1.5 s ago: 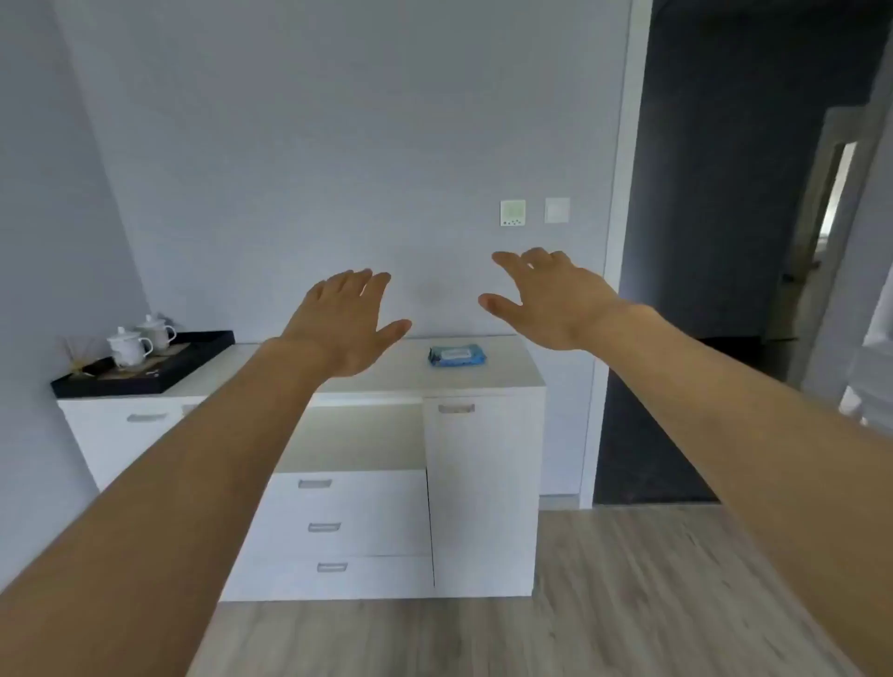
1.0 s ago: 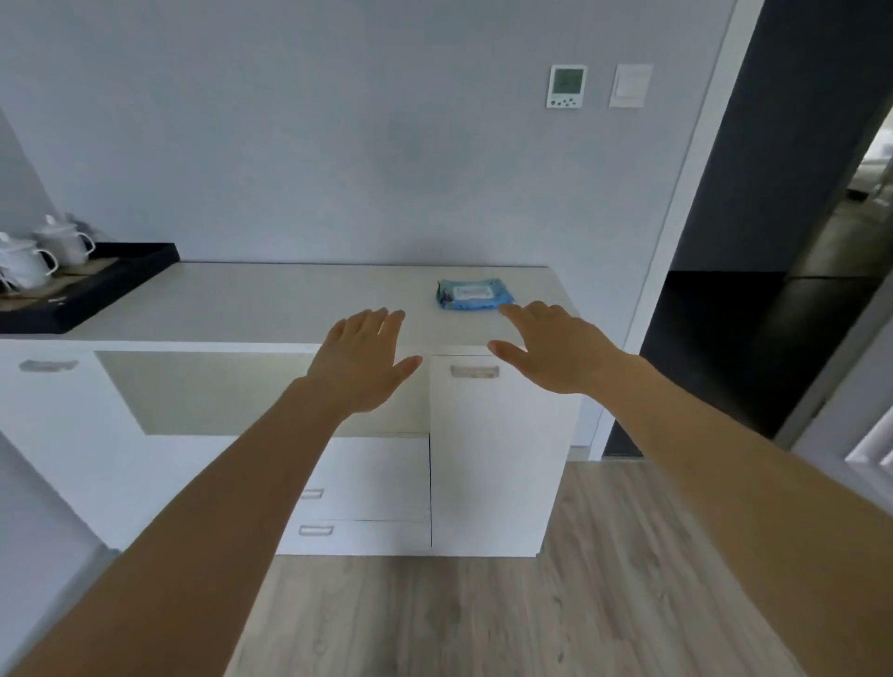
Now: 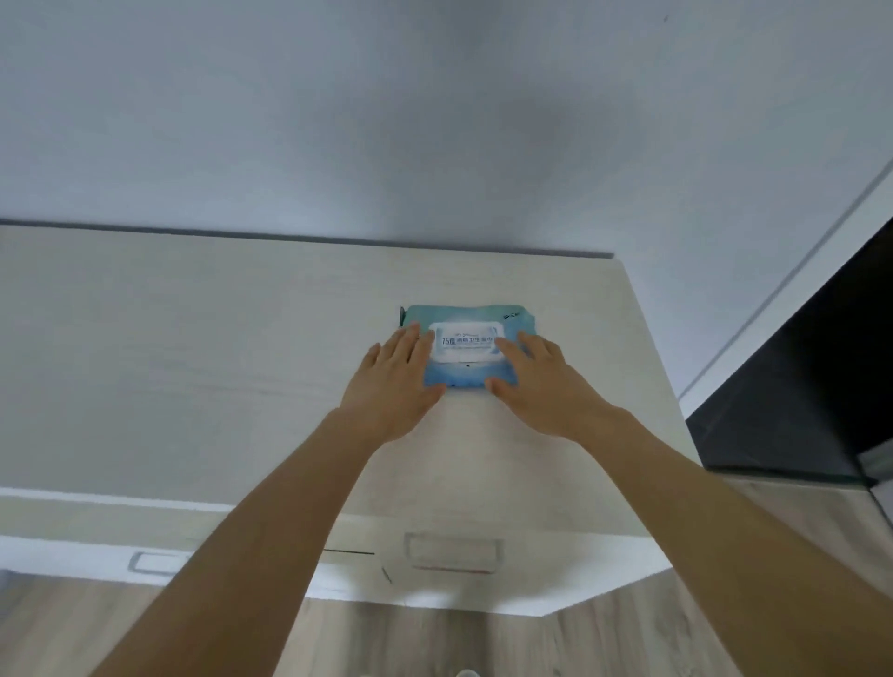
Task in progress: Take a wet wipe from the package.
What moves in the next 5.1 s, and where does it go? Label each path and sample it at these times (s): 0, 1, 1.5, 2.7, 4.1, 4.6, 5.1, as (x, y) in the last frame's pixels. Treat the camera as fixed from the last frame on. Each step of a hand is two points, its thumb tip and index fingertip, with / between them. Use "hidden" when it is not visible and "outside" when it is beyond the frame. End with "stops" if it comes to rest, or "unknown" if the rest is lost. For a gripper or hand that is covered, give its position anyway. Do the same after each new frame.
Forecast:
blue wet wipe package: (467, 345) (455, 389) (453, 385) (457, 393) stops
left hand: (442, 375)/(425, 320) (449, 408)/(428, 342) (457, 399)/(432, 328) (428, 392)/(429, 374) (439, 394)/(430, 378) stops
right hand: (489, 376)/(499, 334) (467, 417)/(488, 381) (482, 349)/(492, 328) (476, 378)/(471, 370) (463, 372)/(462, 380) (446, 378)/(449, 380) (441, 368)/(445, 369)

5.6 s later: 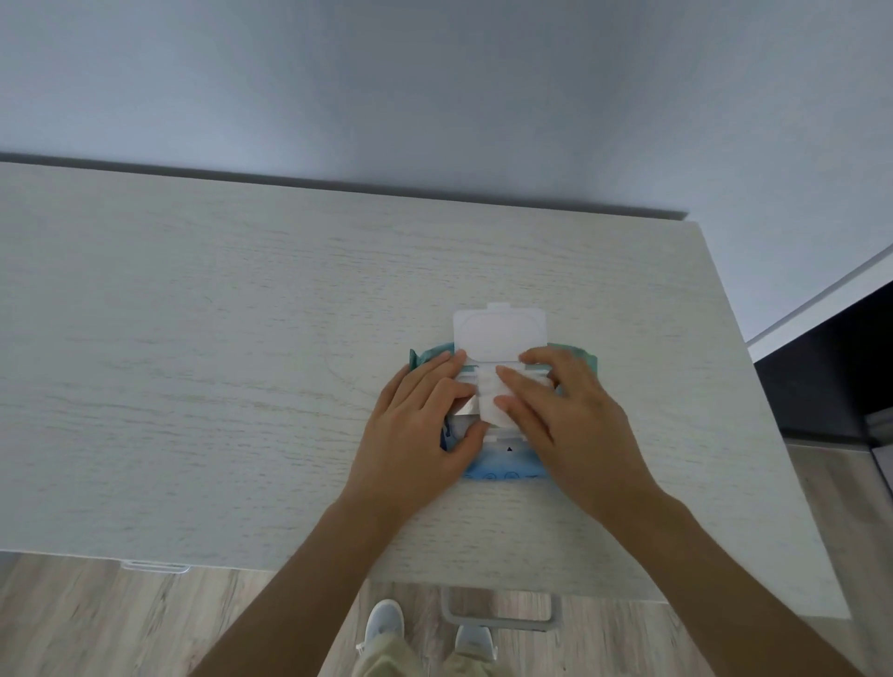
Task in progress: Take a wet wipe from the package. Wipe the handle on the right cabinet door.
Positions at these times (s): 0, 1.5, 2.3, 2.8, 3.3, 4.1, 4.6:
blue wet wipe package: (504, 410) (504, 404) (515, 350) stops
white wet wipe: (497, 395) (594, 450) (604, 454) (605, 622) outside (568, 655) (553, 666)
left hand: (483, 425)/(469, 395) (518, 468)/(509, 412) (480, 479)/(440, 417) (433, 660)/(423, 560) (446, 612)/(420, 566) (485, 562)/(410, 556) (487, 568)/(414, 557)
right hand: (502, 393)/(508, 371) (599, 444)/(598, 419) (565, 479)/(576, 453) (565, 593)/(570, 562) (588, 666)/outside (564, 636)/(562, 652) (552, 657)/(566, 668)

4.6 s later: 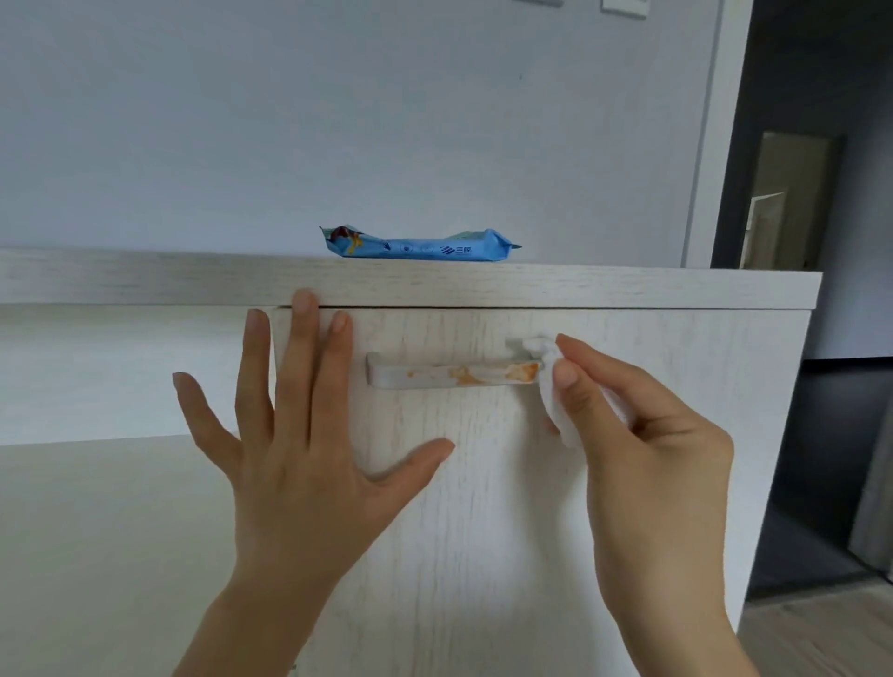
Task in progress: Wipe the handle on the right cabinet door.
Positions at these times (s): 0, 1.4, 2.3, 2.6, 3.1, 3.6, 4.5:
white wet wipe: (569, 388) (570, 407) (519, 375) (530, 374) (528, 365) (518, 361) (512, 370)
right hand: (559, 371)/(573, 326) (536, 387)/(549, 354) (528, 384)/(522, 358) (540, 381)/(544, 351) (538, 373)/(536, 349) (521, 372)/(515, 348) (526, 381)/(523, 352)

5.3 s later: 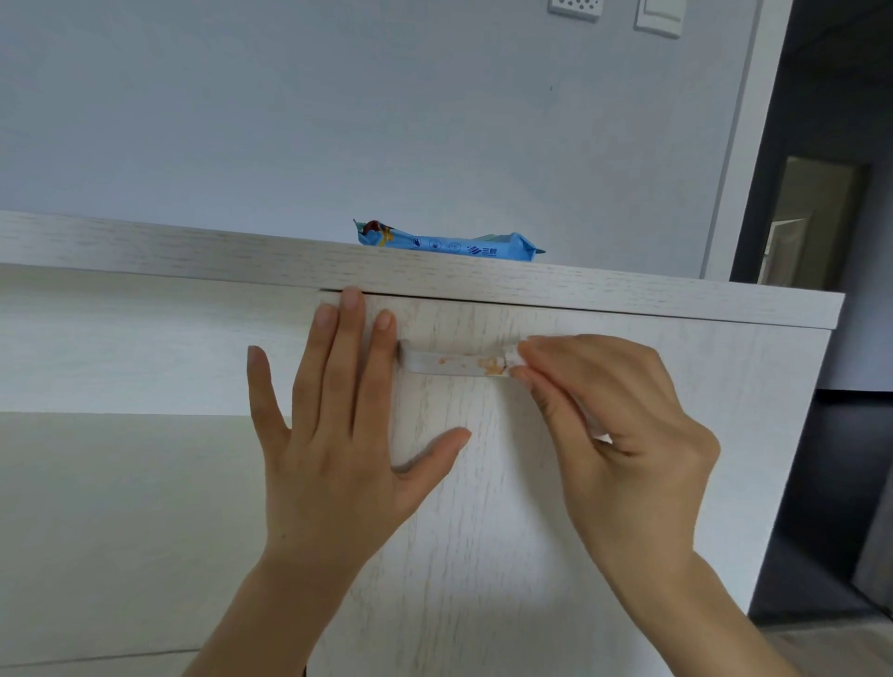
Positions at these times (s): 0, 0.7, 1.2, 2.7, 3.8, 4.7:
white wet wipe: (519, 357) (513, 357) (523, 352) (530, 362) (474, 383) (466, 375)
right hand: (529, 372)/(534, 342) (525, 371)/(529, 348) (515, 372)/(522, 348) (516, 363)/(524, 345) (457, 367)/(447, 350) (427, 357)/(422, 343)

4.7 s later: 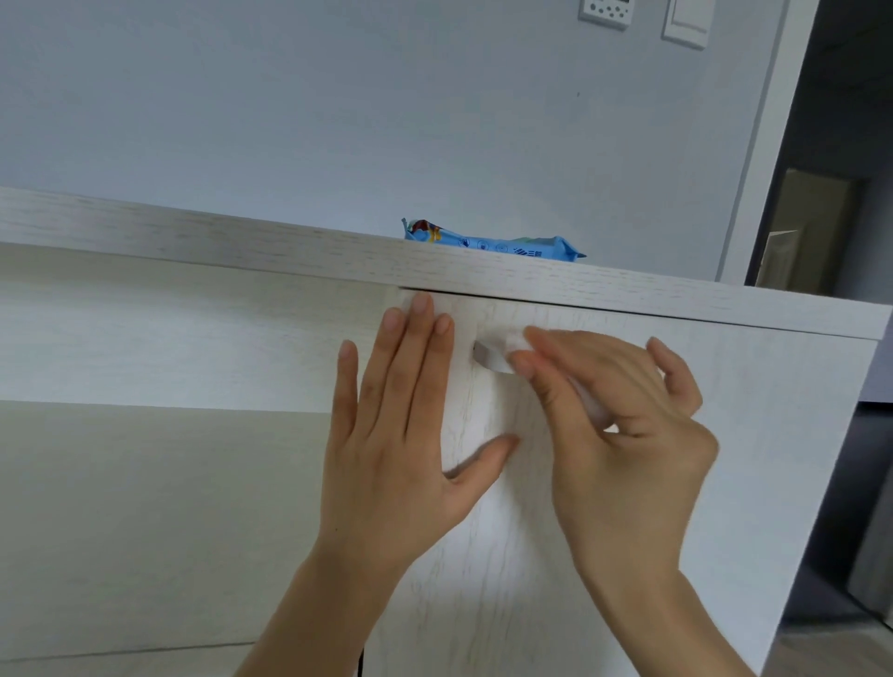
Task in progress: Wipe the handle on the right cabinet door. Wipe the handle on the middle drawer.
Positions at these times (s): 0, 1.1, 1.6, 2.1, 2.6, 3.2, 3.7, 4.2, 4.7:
white wet wipe: (561, 375) (517, 393) (632, 377) (653, 384) (606, 402) (482, 537) outside outside outside
left hand: (508, 408)/(429, 310) (490, 405)/(424, 314) (507, 413)/(424, 310) (509, 413)/(425, 311) (502, 415)/(429, 313) (384, 520)/(345, 419) outside outside outside
right hand: (515, 356)/(520, 342) (475, 358)/(470, 338) (605, 368)/(625, 346) (660, 360)/(668, 342) (550, 357)/(567, 347) (429, 501)/(432, 471) outside outside outside

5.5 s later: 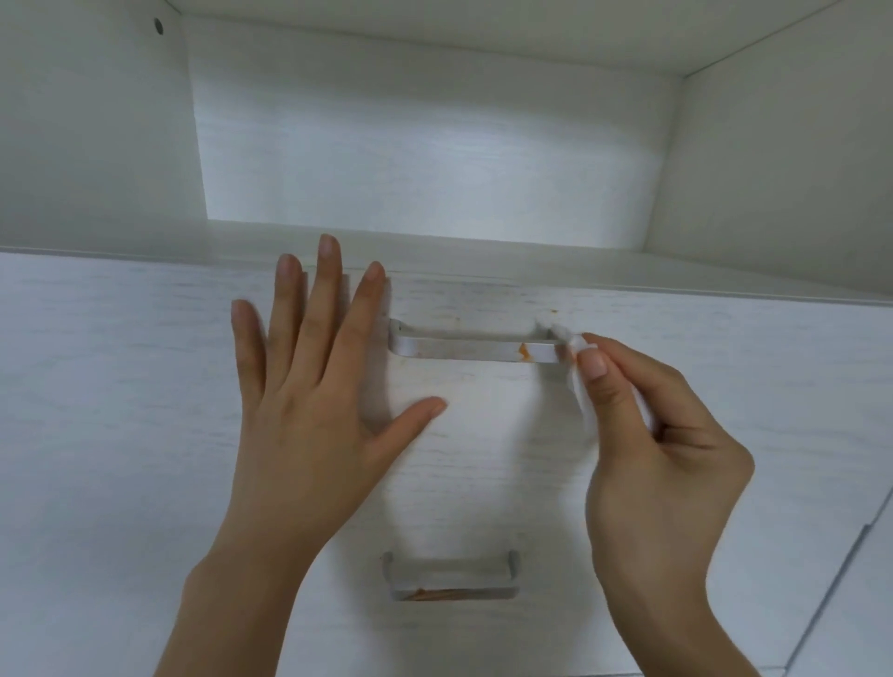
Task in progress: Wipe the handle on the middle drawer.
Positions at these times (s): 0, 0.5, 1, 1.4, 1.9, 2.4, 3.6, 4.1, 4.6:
white wet wipe: (592, 375) (576, 357) (578, 367) (549, 356) (577, 391) (565, 381) (514, 350) (481, 347) (451, 347)
right hand: (595, 356)/(588, 332) (579, 363)/(590, 335) (579, 359)/(587, 334) (548, 350)/(562, 324) (535, 355)/(551, 334) (538, 353)/(557, 326) (520, 347)/(513, 333) (496, 351)/(489, 335) (468, 357)/(459, 341)

